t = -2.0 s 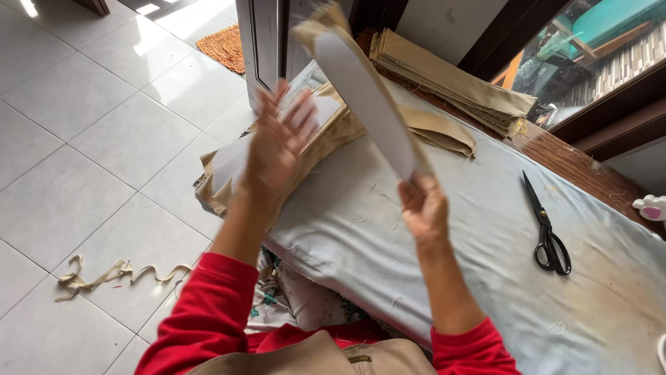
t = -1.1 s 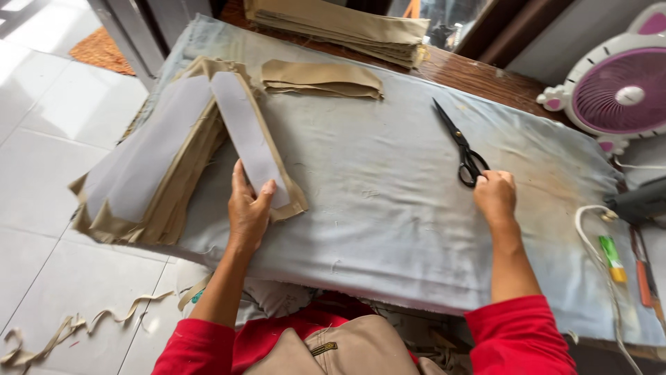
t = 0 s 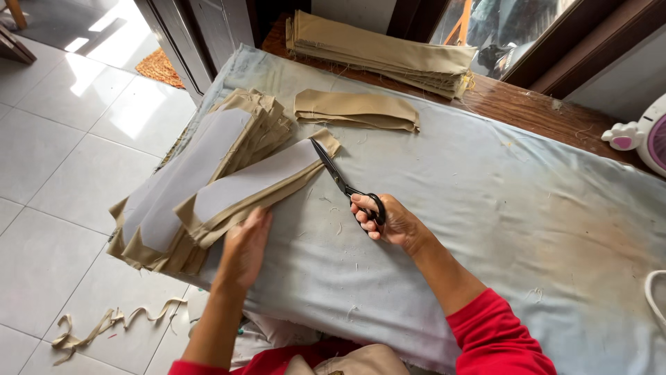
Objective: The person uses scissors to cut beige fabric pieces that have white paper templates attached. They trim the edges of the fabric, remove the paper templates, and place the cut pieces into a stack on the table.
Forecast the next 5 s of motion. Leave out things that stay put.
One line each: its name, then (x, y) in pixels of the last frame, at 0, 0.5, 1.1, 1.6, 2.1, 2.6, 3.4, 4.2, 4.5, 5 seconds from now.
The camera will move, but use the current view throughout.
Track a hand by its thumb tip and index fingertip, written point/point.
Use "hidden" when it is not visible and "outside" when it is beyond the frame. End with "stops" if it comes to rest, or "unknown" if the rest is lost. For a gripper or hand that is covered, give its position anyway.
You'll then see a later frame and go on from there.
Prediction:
black scissors: (347, 187) (405, 134) (342, 95) (324, 152) (315, 133) (320, 142) stops
beige fabric piece with white template: (258, 185) (284, 187) (240, 150) (232, 122) (234, 124) (233, 126) stops
left hand: (259, 228)/(260, 223) (264, 206)/(275, 196) (301, 140)/(306, 136) (293, 99)/(295, 95) (296, 103)/(297, 100) (296, 106)/(296, 102) (303, 106)/(295, 100) stops
right hand: (354, 200)/(355, 214) (383, 175)/(385, 175) (336, 155)/(345, 150) (327, 203)/(332, 200) (325, 187)/(327, 187) (327, 194)/(334, 198) (325, 190)/(334, 198) (327, 190)/(338, 198) stops

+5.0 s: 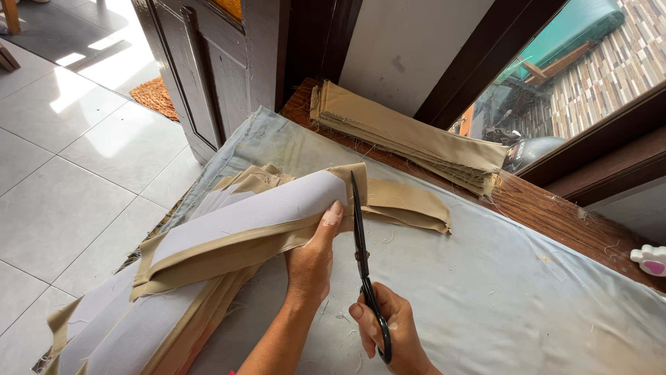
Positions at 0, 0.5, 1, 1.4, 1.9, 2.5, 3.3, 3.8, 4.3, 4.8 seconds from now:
black scissors: (362, 262) (364, 263) (364, 264) (357, 268) (360, 266) (360, 266) (394, 283) (399, 278) (402, 274) (421, 259)
beige fabric piece with white template: (250, 226) (256, 221) (262, 213) (243, 200) (253, 205) (252, 207) (249, 205) (246, 205) (247, 204) (251, 202)
left hand: (339, 214)/(325, 195) (344, 216)/(330, 198) (342, 220)/(335, 205) (306, 215)/(303, 217) (316, 220)/(318, 214) (315, 224)/(313, 218) (304, 233)/(319, 222) (303, 234)/(314, 213) (304, 235)/(314, 212) (312, 241)/(325, 230)
right hand: (351, 312)/(365, 322) (362, 325)/(366, 322) (354, 314)/(363, 326) (358, 328)/(363, 322) (355, 319)/(367, 324) (355, 319)/(368, 324) (404, 338)/(420, 332) (411, 329)/(429, 324) (417, 323)/(439, 318) (436, 315)/(436, 308)

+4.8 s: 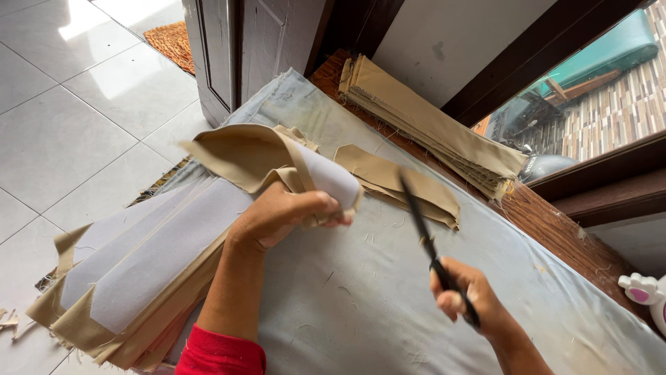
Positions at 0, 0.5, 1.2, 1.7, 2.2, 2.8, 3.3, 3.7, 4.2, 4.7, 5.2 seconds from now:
black scissors: (432, 250) (423, 161) (487, 197) (490, 194) (460, 175) (352, 266) (360, 255) (376, 253) (377, 251) (373, 250) (369, 250)
beige fabric piece with white template: (279, 161) (357, 259) (372, 185) (353, 177) (292, 198) (268, 198) (268, 192) (296, 222) (302, 219) (305, 220) (297, 220)
left hand: (335, 211)/(347, 204) (347, 321)/(343, 334) (410, 234)/(404, 215) (304, 180)/(338, 173) (371, 187)/(369, 172) (340, 176)/(326, 158) (319, 180)/(338, 169) (345, 197)/(372, 189) (348, 197)/(342, 174) (353, 200)/(347, 174) (344, 199)/(337, 176)
right hand: (439, 305)/(437, 299) (394, 209)/(400, 220) (417, 202)/(427, 214) (430, 198)/(438, 211) (403, 203)/(413, 210) (337, 323)/(334, 328) (339, 302)/(344, 314) (363, 305)/(352, 312) (366, 305)/(356, 311) (358, 298)/(355, 309) (350, 297)/(353, 309)

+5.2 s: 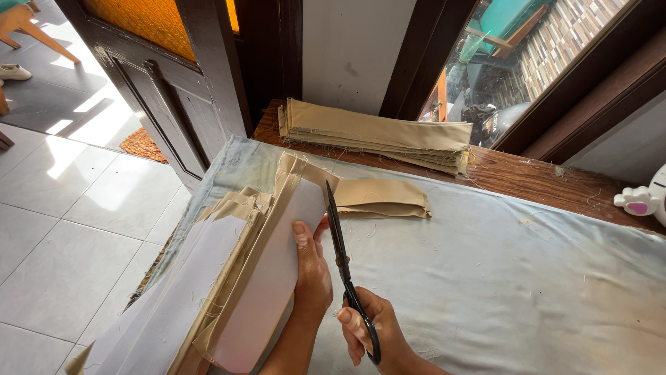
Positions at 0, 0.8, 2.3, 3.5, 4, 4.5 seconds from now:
black scissors: (343, 267) (346, 269) (352, 267) (356, 264) stops
beige fabric piece with white template: (266, 266) (261, 262) (245, 227) (259, 223) (269, 224) (269, 224)
left hand: (297, 232)/(293, 212) (303, 230)/(297, 207) (285, 231)/(295, 221) (299, 233)/(293, 212) (307, 237)/(309, 244) (307, 238)/(308, 242)
right hand: (337, 316)/(348, 326) (337, 318)/(352, 329) (351, 318)/(365, 326) (351, 313)/(365, 325) stops

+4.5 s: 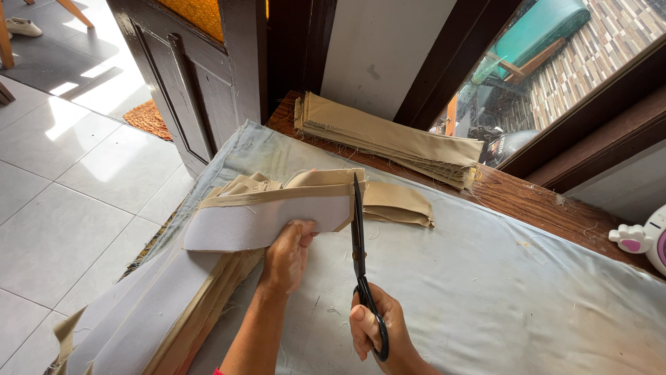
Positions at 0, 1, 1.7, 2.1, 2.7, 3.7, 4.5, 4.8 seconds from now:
black scissors: (359, 262) (348, 268) (353, 284) (350, 283) (353, 281) (434, 281) (410, 285) (414, 332)
beige fabric piece with white template: (274, 213) (256, 201) (231, 192) (232, 190) (232, 191) (233, 191) (247, 199) (277, 208)
left hand: (310, 231)/(310, 236) (303, 213)/(315, 214) (265, 206)/(280, 198) (264, 204)/(283, 199) (268, 203)/(286, 201) (265, 197)/(282, 198) (296, 202)/(308, 203) (337, 215)/(341, 215)
right hand: (351, 311)/(360, 326) (365, 324)/(367, 321) (380, 335)/(391, 333) (377, 332)/(394, 335) (375, 327)/(395, 329) (461, 324)/(474, 312) (439, 345)/(460, 338) (369, 238)/(369, 229)

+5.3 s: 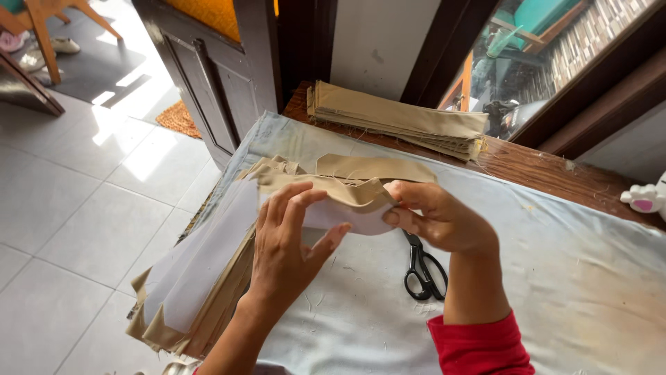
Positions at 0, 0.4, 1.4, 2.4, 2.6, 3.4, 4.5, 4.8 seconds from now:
beige fabric piece with white template: (328, 203) (325, 244) (336, 237) (340, 231) (343, 228) (347, 244) (294, 202) (293, 200)
left hand: (344, 230)/(321, 200) (332, 211)/(324, 212) (315, 181)/(315, 187) (321, 198)/(315, 201) (314, 199)/(310, 197) (316, 209)/(307, 211) (253, 203)/(249, 215) (257, 185)/(247, 176)
right hand: (385, 220)/(387, 224) (323, 187)/(319, 175) (323, 187)/(316, 185) (332, 179)/(326, 183) (321, 190)/(319, 196) (325, 207)/(319, 193) (334, 233)/(343, 227) (336, 222)/(326, 211)

